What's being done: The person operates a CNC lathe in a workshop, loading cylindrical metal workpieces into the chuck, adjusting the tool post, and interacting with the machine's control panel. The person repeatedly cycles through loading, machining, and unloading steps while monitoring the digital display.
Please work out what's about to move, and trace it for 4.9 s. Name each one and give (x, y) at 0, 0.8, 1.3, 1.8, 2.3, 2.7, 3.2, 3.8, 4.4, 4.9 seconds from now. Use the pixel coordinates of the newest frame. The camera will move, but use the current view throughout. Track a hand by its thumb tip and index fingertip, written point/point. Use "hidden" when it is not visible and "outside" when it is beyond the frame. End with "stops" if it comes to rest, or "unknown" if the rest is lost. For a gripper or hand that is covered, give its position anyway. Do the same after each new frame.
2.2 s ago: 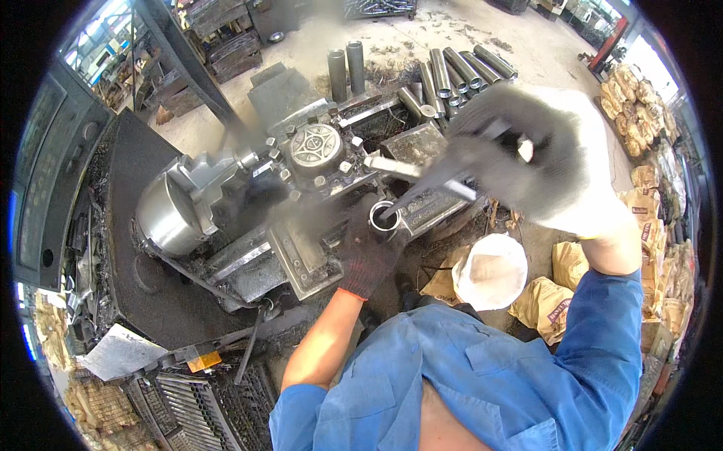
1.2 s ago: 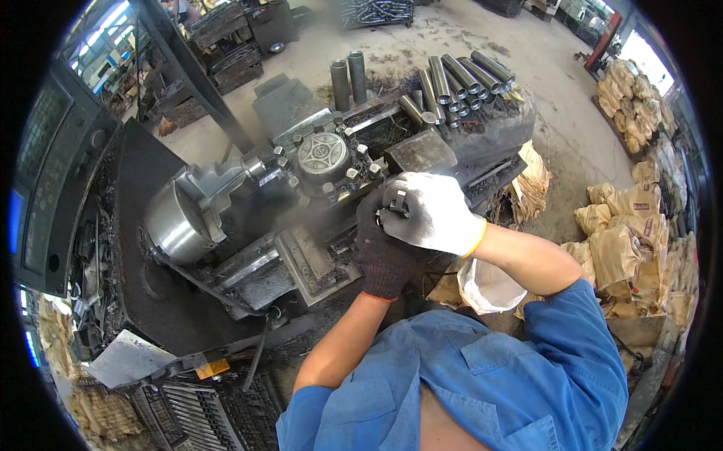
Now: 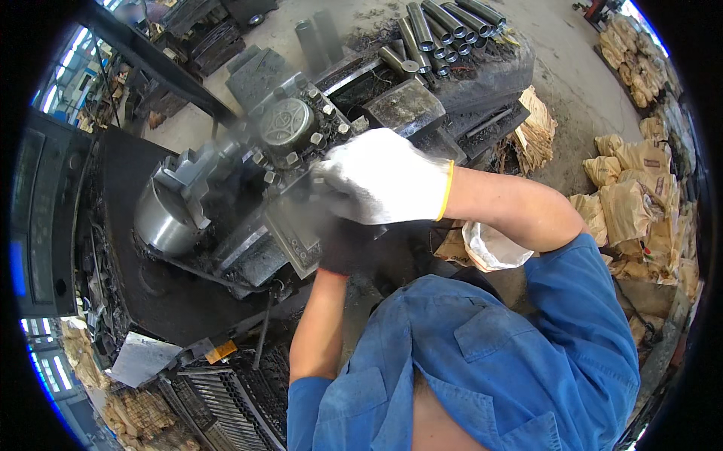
steel depth caliper: (321, 184) (333, 164) (337, 157) (348, 151) (352, 154) (357, 153) (360, 152) (358, 154) (352, 158) (351, 159)
left hand: (383, 218)/(364, 190) (378, 217)/(371, 194) (377, 209)/(372, 183) (386, 172)/(345, 144) (382, 167)/(354, 147) (385, 172)/(353, 149) (390, 176)/(357, 151) (394, 179)/(356, 153) (373, 169)/(356, 153) (380, 175)/(356, 156)
right hand: (329, 203)/(330, 185) (343, 187)/(345, 170) (341, 178)/(342, 159) (344, 171)/(356, 157) (346, 175)/(353, 156) (350, 164)/(359, 146) (355, 162)/(361, 149) (347, 162)/(361, 149) (341, 170)/(354, 158) (345, 170)/(352, 156)

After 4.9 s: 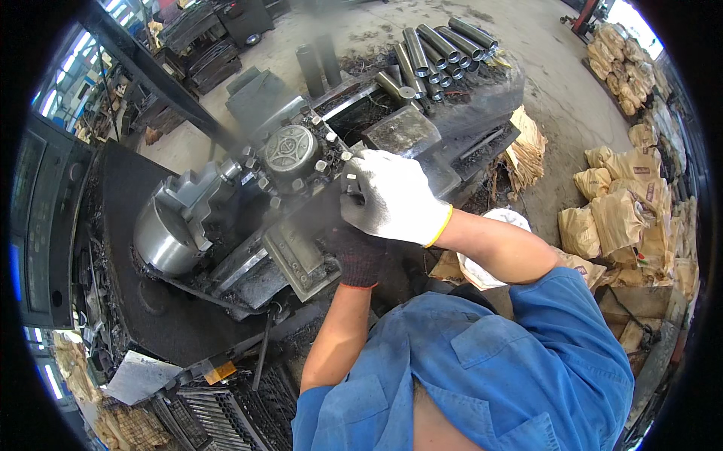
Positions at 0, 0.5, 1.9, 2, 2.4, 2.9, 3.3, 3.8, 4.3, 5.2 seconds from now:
steel depth caliper: (352, 186) (352, 184) (402, 117) (402, 117) (395, 119) (394, 123) (396, 126) (405, 114) (422, 115) (434, 111)
hollow steel tube: hidden hidden (378, 220) (378, 220) (378, 220) (378, 220) (378, 220) (351, 219) (342, 229) (320, 239)
left hand: (379, 201)/(355, 182) (387, 199)/(354, 178) (315, 147)/(314, 134) (317, 146)/(313, 135) (318, 149)/(314, 137) (320, 153)/(312, 141) (327, 156)/(308, 130) (377, 229)/(361, 223) (373, 227)/(360, 214) (352, 243)/(334, 231)
right hand: (347, 197)/(354, 182) (347, 199)/(357, 186) (455, 93)/(428, 80) (455, 96)/(428, 85) (449, 100)/(422, 90) (447, 101)/(421, 92) (451, 105)/(427, 92) (483, 97)/(465, 87) (490, 95)/(482, 82) (491, 93)/(478, 80)

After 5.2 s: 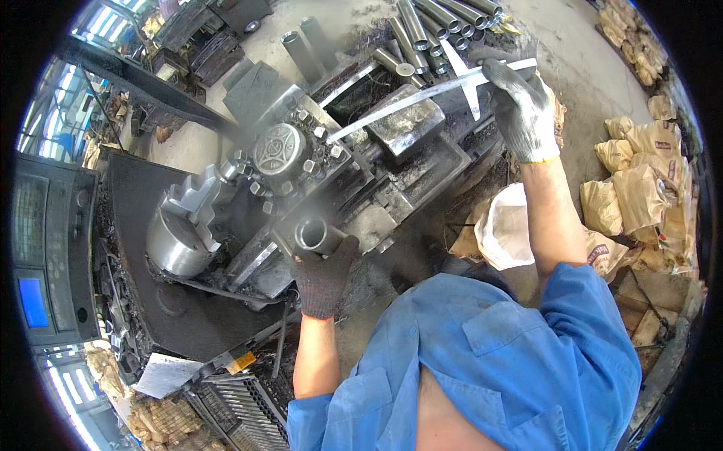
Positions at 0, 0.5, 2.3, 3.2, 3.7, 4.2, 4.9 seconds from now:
steel depth caliper: (427, 92) (412, 86) (361, 189) (352, 192) (349, 196) (354, 192) (365, 187)
hollow steel tube: (319, 237) (361, 213) (357, 203) (366, 206) (366, 206) (366, 207) hidden
left hand: (354, 237)/(335, 226) (388, 215)/(371, 199) (388, 190)/(354, 169) (397, 194)/(354, 170) (396, 193)/(356, 169) (397, 193)/(357, 169) (388, 191)/(353, 170)
right hand: (491, 67)/(475, 52) (477, 49)/(453, 45) (354, 199)/(363, 185) (347, 191)/(367, 184) (346, 192)/(362, 185) (353, 191)/(355, 177) (357, 200)/(363, 188)

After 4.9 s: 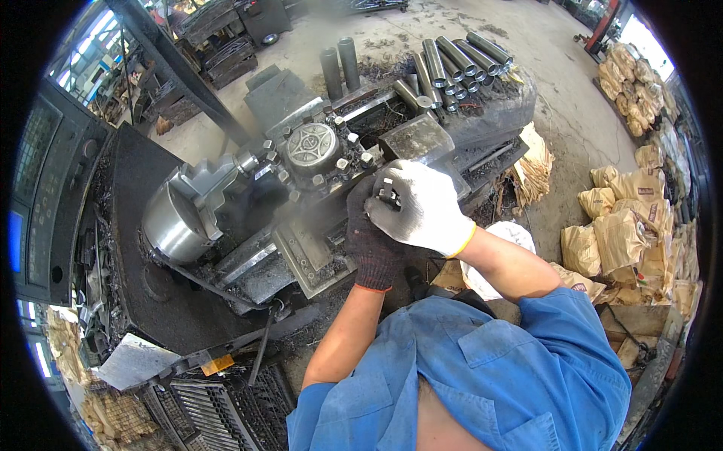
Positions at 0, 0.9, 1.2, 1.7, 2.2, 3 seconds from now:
steel depth caliper: (387, 193) (384, 191) (461, 149) (430, 131) (420, 134) (416, 135)
hollow steel tube: hidden (376, 214) (382, 217) (393, 222) stops
left hand: (403, 202)/(375, 178) (401, 203)/(358, 176) (402, 186)/(380, 150) (362, 151)/(351, 139) (350, 151)/(344, 141) (344, 155)/(345, 141)
right hand: (378, 203)/(385, 193) (381, 203)/(385, 190) (531, 110)/(515, 89) (486, 113)/(463, 103) (476, 116)/(453, 105) (472, 119)/(451, 108)

